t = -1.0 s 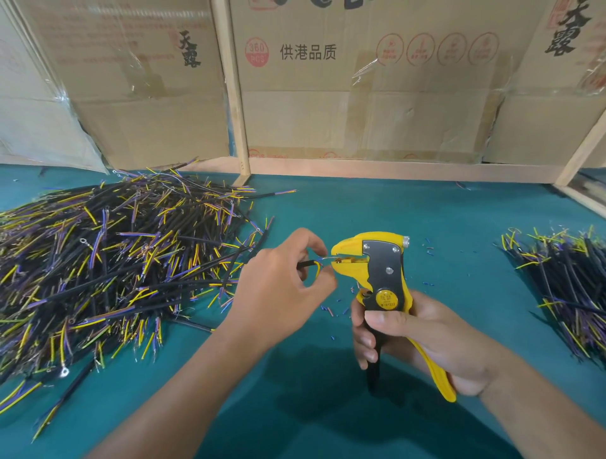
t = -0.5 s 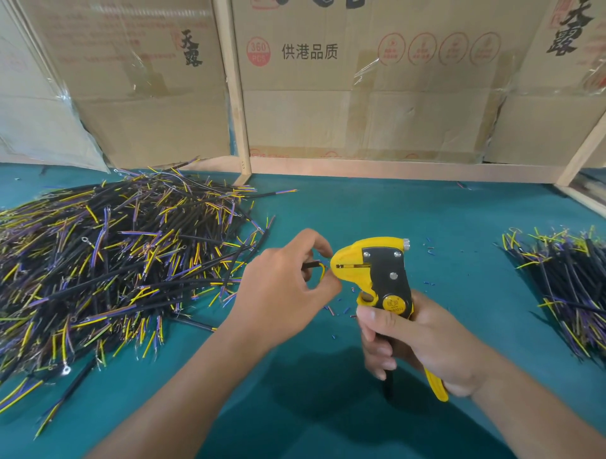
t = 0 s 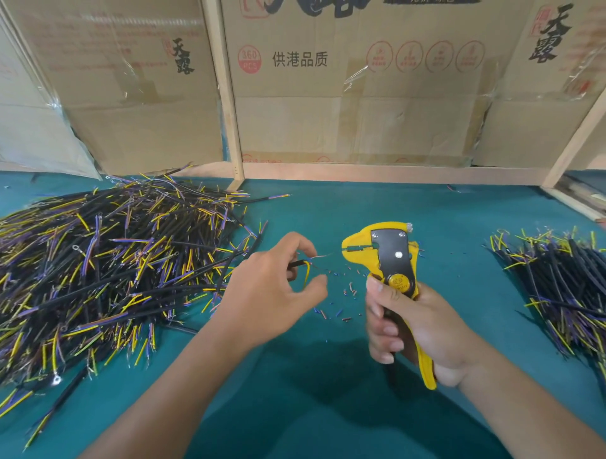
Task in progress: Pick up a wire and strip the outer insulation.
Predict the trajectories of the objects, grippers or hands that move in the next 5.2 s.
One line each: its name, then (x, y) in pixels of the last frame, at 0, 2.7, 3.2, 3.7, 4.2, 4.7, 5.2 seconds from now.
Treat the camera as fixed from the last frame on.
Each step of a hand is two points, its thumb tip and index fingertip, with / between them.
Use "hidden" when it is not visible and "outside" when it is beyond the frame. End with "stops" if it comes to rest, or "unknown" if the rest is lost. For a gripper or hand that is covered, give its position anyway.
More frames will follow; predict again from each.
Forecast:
black cable with colored cores: (292, 265) hidden (516, 297) stops
black cable with colored cores: hidden hidden hidden hidden (239, 252) (280, 258) (304, 267)

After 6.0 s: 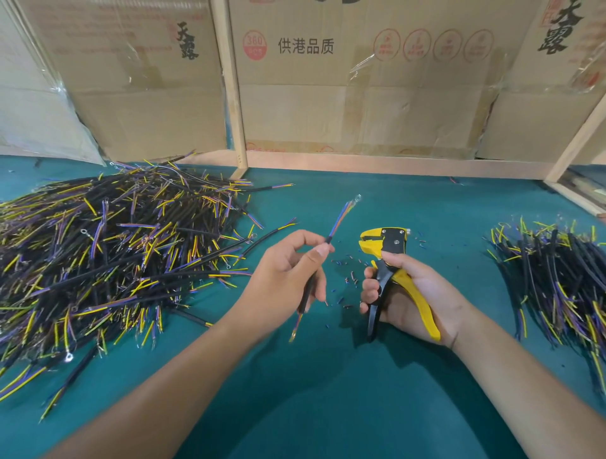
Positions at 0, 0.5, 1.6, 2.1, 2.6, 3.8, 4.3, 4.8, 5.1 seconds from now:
yellow and black wire stripper: (390, 269) (391, 269) (389, 268) (390, 268) (389, 269) (375, 274) (372, 286) (381, 283) (384, 279)
black cable with colored cores: (317, 267) (322, 281) (290, 268) (288, 272) (294, 273) (282, 254) (296, 257) (301, 255) (301, 254)
left hand: (322, 246)/(326, 252) (330, 251)/(344, 242) (312, 236)/(326, 228) (308, 238)/(316, 249) (320, 247)/(315, 236) (307, 244)/(310, 242) (312, 254)/(317, 247) (316, 259)/(321, 245) (318, 259)/(321, 248)
right hand: (375, 255)/(366, 276) (375, 254)/(366, 276) (374, 254)/(365, 276) (376, 256)/(366, 277) (375, 256)/(367, 277) (356, 282)/(345, 300) (355, 303)/(339, 317) (347, 296)/(360, 317) (350, 285)/(364, 312)

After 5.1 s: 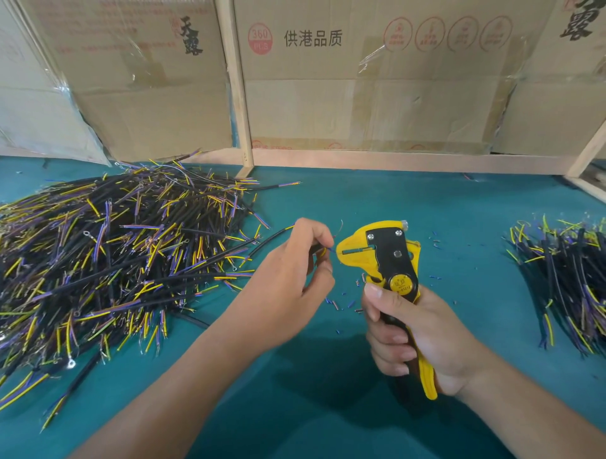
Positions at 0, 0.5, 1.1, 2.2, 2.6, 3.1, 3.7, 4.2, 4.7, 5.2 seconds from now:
yellow and black wire stripper: (400, 284) (405, 276) (388, 286) (387, 297) (390, 297) (396, 296) (397, 301) (399, 292) (408, 279) (405, 279)
black cable with colored cores: (310, 257) (295, 252) (296, 259) (297, 272) (296, 269) (295, 272) (298, 272) (299, 272) (295, 265) (290, 254)
left hand: (328, 262)/(331, 250) (322, 247)/(313, 245) (324, 277)/(315, 257) (315, 285)/(321, 269) (316, 281)/(318, 263) (314, 285)/(324, 266) (315, 286)/(329, 267) (318, 286)/(326, 265) (314, 279)/(318, 258) (325, 281)/(318, 244)
right hand: (364, 291)/(378, 319) (371, 277)/(367, 300) (363, 300)/(342, 313) (373, 317)/(343, 328) (378, 318)/(349, 327) (386, 313)/(357, 328) (382, 318)/(356, 337) (378, 306)/(366, 332) (383, 285)/(375, 311) (379, 285)/(353, 301)

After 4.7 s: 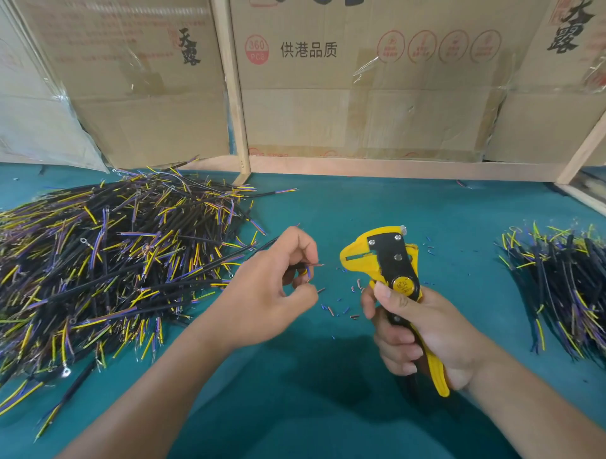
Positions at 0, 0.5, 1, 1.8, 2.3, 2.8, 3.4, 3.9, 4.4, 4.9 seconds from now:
yellow and black wire stripper: (401, 286) (399, 286) (392, 284) (386, 282) (385, 284) (388, 285) (389, 301) (384, 294) (380, 288) (381, 285)
black cable with colored cores: (291, 273) (286, 262) (285, 265) (283, 269) (279, 267) (282, 260) (407, 243) hidden hidden hidden
left hand: (310, 286)/(314, 265) (320, 287)/(313, 251) (313, 262)/(310, 263) (317, 259)/(320, 262) (298, 259)/(314, 265) (309, 255)/(288, 278) (419, 194)/(446, 231) unknown
right hand: (377, 291)/(369, 317) (373, 292)/(348, 307) (372, 284)/(347, 301) (369, 280)/(345, 301) (368, 277)/(345, 302) (367, 288)/(345, 301) (366, 291)/(353, 304) unknown

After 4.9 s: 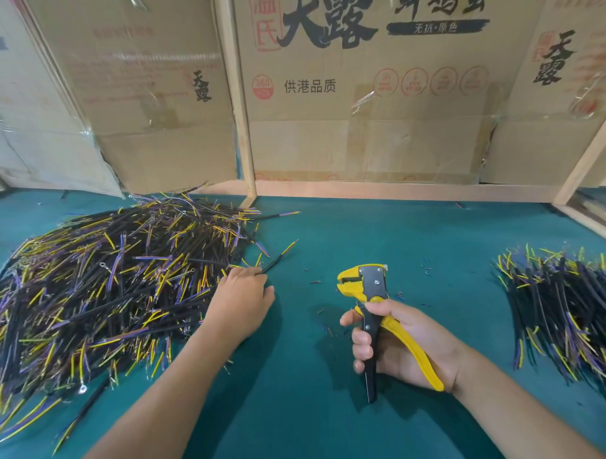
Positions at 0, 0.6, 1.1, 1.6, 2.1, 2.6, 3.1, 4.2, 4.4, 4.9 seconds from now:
black cable with colored cores: (259, 272) (306, 261) (314, 262) (310, 285) (310, 279) (295, 279) (296, 284) (279, 280) (281, 282) (280, 284)
left hand: (270, 285)/(264, 283) (295, 278)/(310, 268) (311, 280)/(324, 275) (333, 293)/(313, 310) (320, 278)/(319, 258) (302, 260)/(311, 273) (298, 260)/(301, 266) (295, 251)/(311, 275) (297, 251)/(318, 267) (297, 255)/(302, 259)

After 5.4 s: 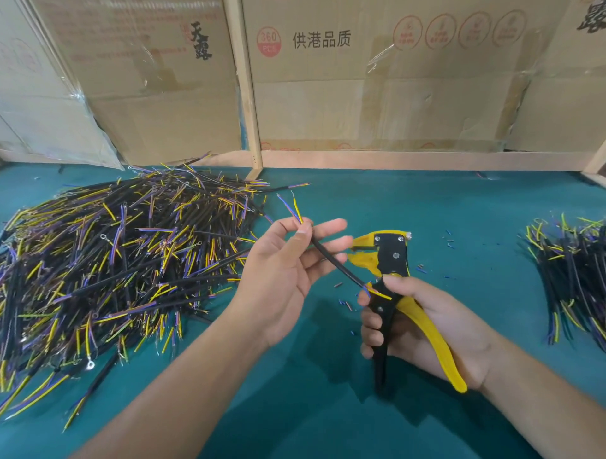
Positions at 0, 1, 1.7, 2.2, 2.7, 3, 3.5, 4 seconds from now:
yellow and black wire stripper: (392, 285) (410, 282) (393, 287) stops
black cable with colored cores: (327, 254) (336, 257) (289, 251) (296, 249) (296, 258) (299, 261) (285, 259) (302, 262)
left hand: (307, 224)/(311, 226) (309, 223)/(313, 227) (302, 227)/(294, 249) (320, 223)/(326, 224) (311, 234)/(317, 219) (317, 233)/(320, 226) (318, 233)/(283, 259) (326, 262)/(328, 248)
right hand: (377, 281)/(361, 307) (382, 303)/(364, 302) (368, 307)/(345, 308) (368, 308)/(345, 309) (368, 306)/(344, 310) stops

